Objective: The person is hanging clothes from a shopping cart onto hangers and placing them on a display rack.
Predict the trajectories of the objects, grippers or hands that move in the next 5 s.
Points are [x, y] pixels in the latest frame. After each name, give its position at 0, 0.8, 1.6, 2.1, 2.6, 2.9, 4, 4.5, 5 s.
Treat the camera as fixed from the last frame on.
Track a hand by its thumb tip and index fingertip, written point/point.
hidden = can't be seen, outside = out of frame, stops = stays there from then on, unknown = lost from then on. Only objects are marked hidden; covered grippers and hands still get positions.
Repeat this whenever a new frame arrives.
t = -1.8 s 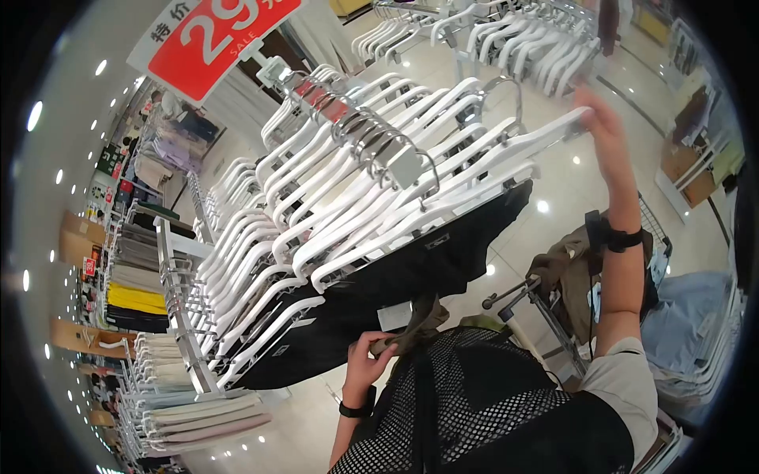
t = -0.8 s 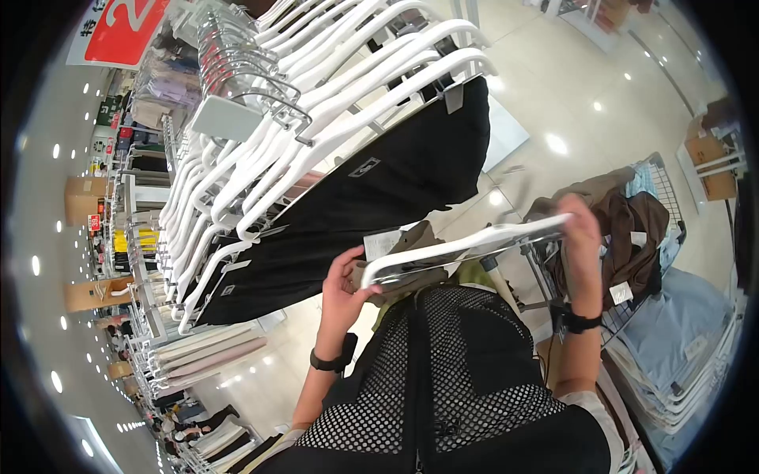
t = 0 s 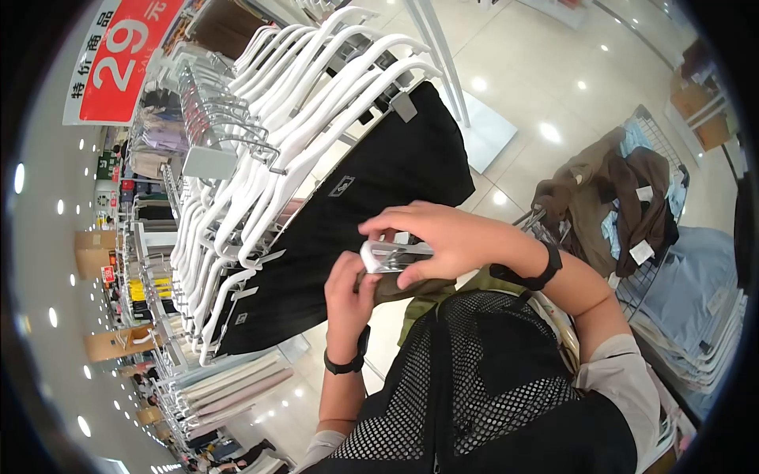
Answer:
olive-brown trousers: [415, 287] [376, 271] [374, 264] [378, 281] [403, 273] [412, 280] [377, 317] [356, 337] [364, 345]
white clip hanger: [391, 255] [357, 242] [372, 225] [373, 240] [392, 227] [398, 233] [357, 333] [334, 326] [352, 327]
left hand: [376, 266]/[368, 258] [365, 273]/[341, 270] [303, 276]/[289, 264] [301, 308]/[289, 284] [318, 297]/[309, 276] [328, 302]/[324, 280] [357, 344]/[350, 320] [334, 331]/[326, 321] [351, 329]/[341, 327]
right hand: [400, 275]/[376, 230] [390, 238]/[373, 237] [444, 261]/[438, 255] [414, 240]/[411, 210] [459, 248]/[459, 228] [469, 242]/[473, 218] [372, 339]/[382, 333] [355, 340]/[357, 326] [362, 325]/[363, 320]

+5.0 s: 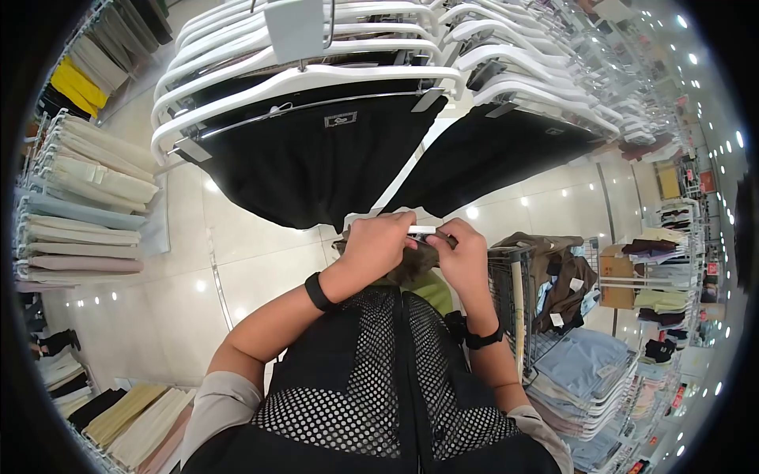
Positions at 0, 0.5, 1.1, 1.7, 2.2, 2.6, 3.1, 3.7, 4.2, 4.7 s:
olive-brown trousers: [415, 261] [456, 258] [512, 259] [533, 179] [534, 152] [515, 176] [527, 177] [506, 164] stops
white clip hanger: [420, 232] [483, 229] [533, 237] [555, 148] [539, 124] [534, 150] [552, 148] [543, 127] [550, 134] [544, 135]
white clip hanger: hidden hidden hidden hidden hidden hidden hidden [540, 119] [561, 111] [562, 115]
left hand: [416, 234]/[407, 225] [480, 248]/[478, 220] [554, 250]/[553, 216] [550, 131]/[539, 107] [533, 84]/[519, 59] [500, 119]/[502, 102] [522, 109]/[512, 97] [464, 150]/[425, 110] [453, 139]/[452, 124] [471, 147]/[461, 116]
right hand: [436, 235]/[442, 231] [485, 248]/[490, 230] [581, 235]/[571, 226] [619, 149]/[602, 134] [608, 122]/[594, 108] [565, 147]/[563, 136] [600, 148]/[587, 138] [631, 118]/[616, 111] [642, 109]/[627, 113] [648, 116]/[636, 116]

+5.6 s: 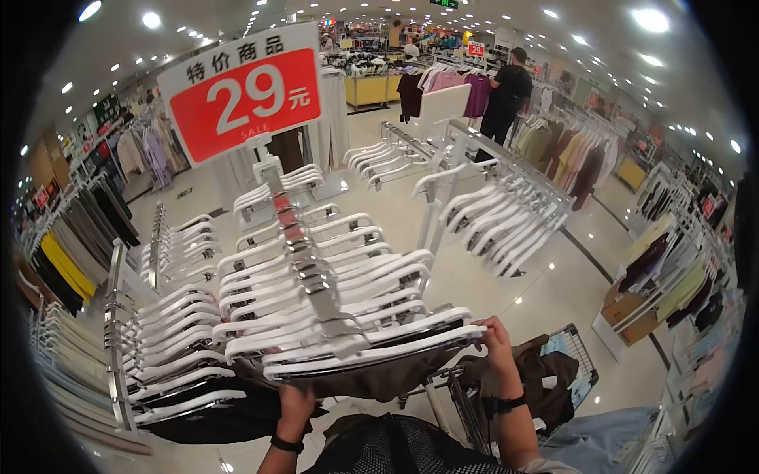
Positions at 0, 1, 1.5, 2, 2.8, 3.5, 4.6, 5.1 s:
olive-brown trousers: [379, 379] [349, 393] [356, 376] stops
white clip hanger: [374, 353] [326, 349] [341, 342] stops
white clip hanger: [397, 347] [442, 368] [483, 418] [396, 469] [379, 429] [403, 431] [288, 427] [343, 451]
dark brown trousers: [546, 385] [546, 385] [546, 385] [546, 385] [546, 385] [582, 379] outside outside
left hand: [309, 379]/[305, 365] [295, 414]/[291, 400] [316, 440]/[322, 436] [336, 465]/[343, 457] [375, 452]/[378, 455] [401, 457]/[405, 453] outside outside
right hand: [487, 324]/[477, 327] [477, 368]/[473, 363] [524, 465]/[519, 462] outside [567, 385]/[568, 380] [619, 371]/[622, 368] outside outside

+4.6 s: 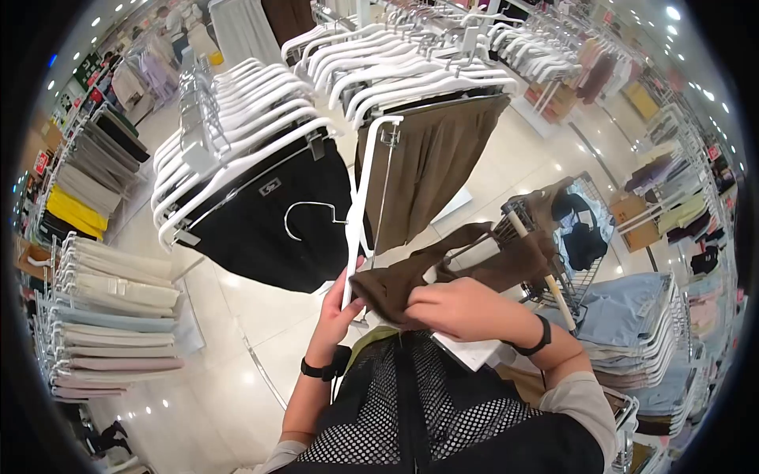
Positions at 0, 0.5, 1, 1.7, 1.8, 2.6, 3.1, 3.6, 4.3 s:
white clip hanger: [359, 213] [422, 232] [496, 202] [502, 200] [499, 204] [448, 229] [381, 275] [413, 238] [465, 192]
dark brown trousers: [457, 261] [486, 266] [534, 241] [505, 224] [499, 223] [489, 252] [466, 271] [423, 270] [460, 224]
left hand: [361, 302]/[360, 257] [385, 298]/[400, 264] [464, 231]/[467, 206] [481, 216]/[456, 198] [477, 219]/[452, 211] [419, 257]/[416, 251] [385, 294]/[379, 281] [396, 272]/[387, 257] [463, 224]/[454, 209]
right hand: [431, 322]/[422, 311] [429, 296]/[419, 284] [476, 249]/[475, 237] [520, 184]/[518, 188] [514, 189]/[514, 195] [445, 244]/[436, 231] [393, 285]/[385, 260] [423, 247]/[427, 228] [478, 205]/[487, 192]

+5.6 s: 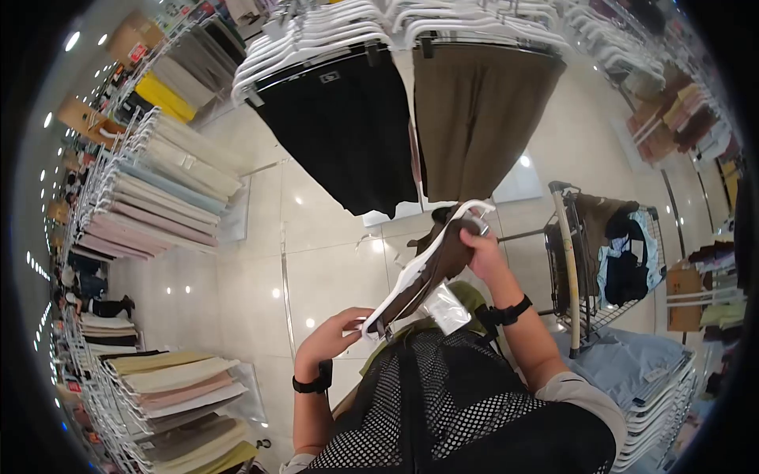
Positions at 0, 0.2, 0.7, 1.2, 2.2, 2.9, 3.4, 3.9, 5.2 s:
white clip hanger: [417, 267] [418, 269] [428, 251] [478, 198] [454, 187] [321, 216] [329, 218] [373, 204] [460, 183]
dark brown trousers: [436, 267] [411, 282] [423, 267] [503, 202] [485, 176] [393, 201] [361, 213] [403, 201] [492, 173]
left hand: [367, 328]/[372, 308] [371, 307]/[368, 284] [432, 266]/[425, 236] [470, 194]/[471, 189] [463, 185]/[453, 173] [323, 210]/[309, 194] [339, 220]/[332, 209] [380, 203]/[378, 193] [460, 184]/[458, 180]
right hand: [456, 241]/[458, 215] [422, 285]/[405, 256] [441, 261]/[426, 245] [508, 203]/[509, 191] [487, 173]/[487, 165] [403, 177]/[408, 170] [365, 203]/[364, 194] [404, 194]/[403, 189] [485, 170]/[484, 165]

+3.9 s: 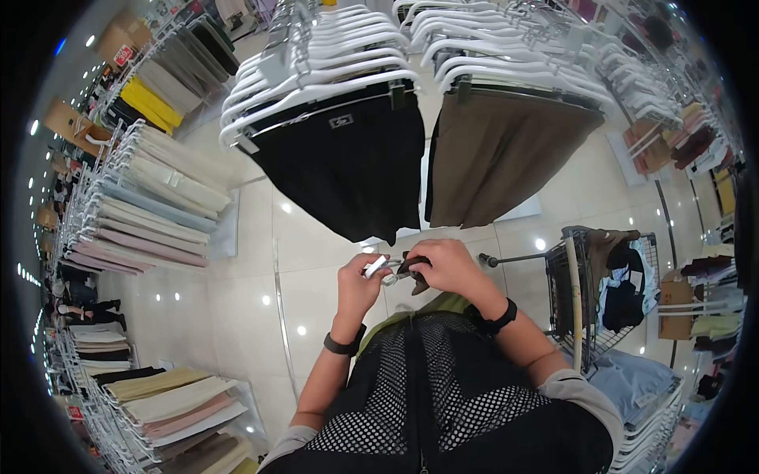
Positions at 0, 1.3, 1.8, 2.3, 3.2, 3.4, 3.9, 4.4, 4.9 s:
white clip hanger: [379, 269] [472, 237] [428, 258] [397, 269] [471, 240] [486, 228] [508, 226] [483, 198] [435, 189]
dark brown trousers: [415, 271] [507, 226] [447, 269] [416, 284] [497, 252] [513, 239] [524, 226] [510, 209] [433, 220]
left hand: [388, 267]/[384, 256] [472, 237]/[469, 233] [423, 261]/[418, 252] [397, 274]/[391, 268] [471, 243]/[470, 233] [490, 234]/[485, 226] [512, 232]/[505, 221] [417, 225]/[402, 203] [351, 240]/[347, 224]
right hand: [415, 263]/[414, 257] [499, 223]/[498, 217] [448, 251]/[446, 244] [421, 265]/[421, 258] [496, 231]/[494, 228] [512, 221]/[509, 217] [523, 228]/[520, 216] [527, 180]/[521, 175] [509, 202]/[504, 194]

